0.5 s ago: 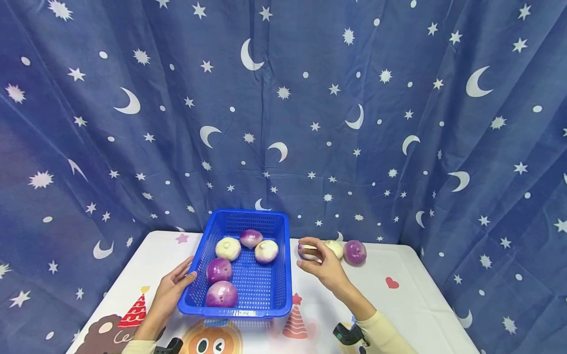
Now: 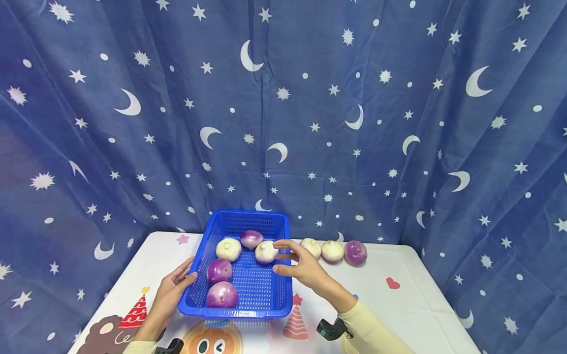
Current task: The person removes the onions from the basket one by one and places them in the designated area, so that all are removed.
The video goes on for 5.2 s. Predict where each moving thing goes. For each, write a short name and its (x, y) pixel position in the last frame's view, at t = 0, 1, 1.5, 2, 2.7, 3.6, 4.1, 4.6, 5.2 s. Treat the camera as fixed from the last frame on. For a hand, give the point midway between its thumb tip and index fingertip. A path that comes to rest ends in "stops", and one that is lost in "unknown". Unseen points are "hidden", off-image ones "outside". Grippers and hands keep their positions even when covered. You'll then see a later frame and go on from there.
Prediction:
large light purple onion: (222, 296) (222, 296) (222, 296) (222, 296) (224, 296) (221, 284) (226, 272) (234, 262) (249, 253)
right hand: (272, 257) (233, 263) (224, 276) (221, 284) (222, 289) (220, 276) (228, 265) (238, 254) (254, 244)

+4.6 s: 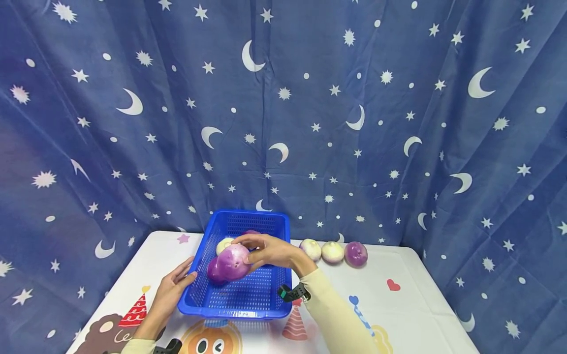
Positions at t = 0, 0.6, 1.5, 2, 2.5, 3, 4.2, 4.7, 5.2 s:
large light purple onion: (234, 262) (249, 253) (289, 242) (320, 241) (342, 245) (358, 248) (382, 255) (383, 260) (382, 260)
right hand: (238, 254) (254, 245) (296, 237) (326, 237) (349, 241) (366, 245) (390, 253) (390, 258) (388, 258)

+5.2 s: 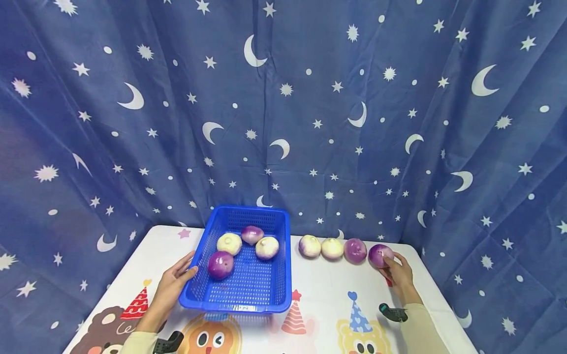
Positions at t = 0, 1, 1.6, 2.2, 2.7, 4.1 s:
right hand: (387, 255) (400, 253) (378, 242) (340, 242) (317, 237) (244, 245)

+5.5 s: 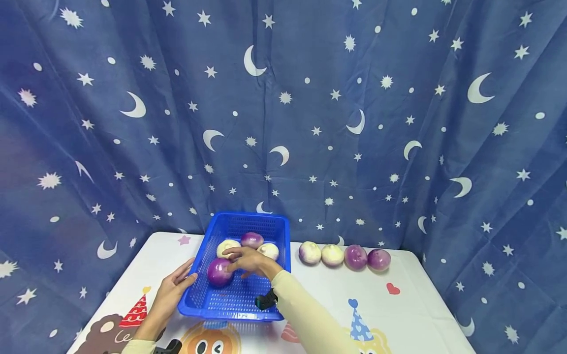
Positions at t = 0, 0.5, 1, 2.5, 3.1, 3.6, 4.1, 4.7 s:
dark purple onion: (220, 272) (219, 277) (218, 281) (227, 264) (245, 265) (271, 258) (290, 256) (311, 262)
right hand: (222, 264) (217, 272) (215, 278) (227, 258) (247, 259) (272, 253) (292, 252) (313, 257)

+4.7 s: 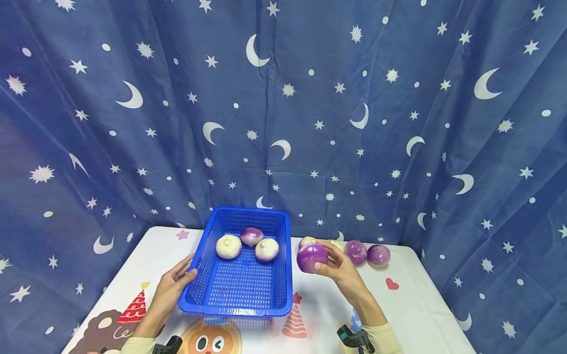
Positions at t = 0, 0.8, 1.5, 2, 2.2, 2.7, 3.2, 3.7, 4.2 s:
dark purple onion: (313, 259) (314, 264) (309, 266) stops
right hand: (314, 254) (316, 260) (311, 263) (310, 264) (311, 264) (318, 264) (325, 260) (323, 251) (317, 246)

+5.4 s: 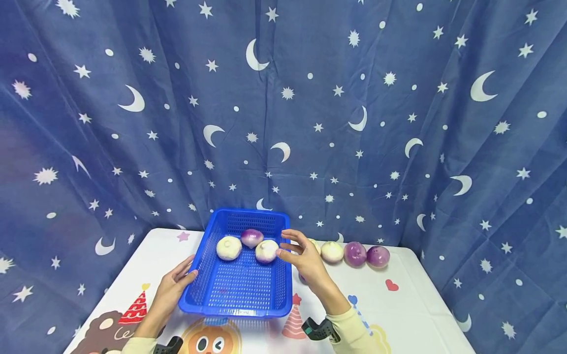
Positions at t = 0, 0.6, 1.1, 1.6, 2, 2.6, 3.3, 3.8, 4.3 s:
white onion: (229, 248) (229, 248) (229, 248) (229, 248) (229, 248) (229, 248) (228, 249) (227, 256) (225, 263)
right hand: (278, 243) (259, 241) (247, 238) (240, 238) (238, 241) (232, 241) (230, 246) (228, 253) (224, 258)

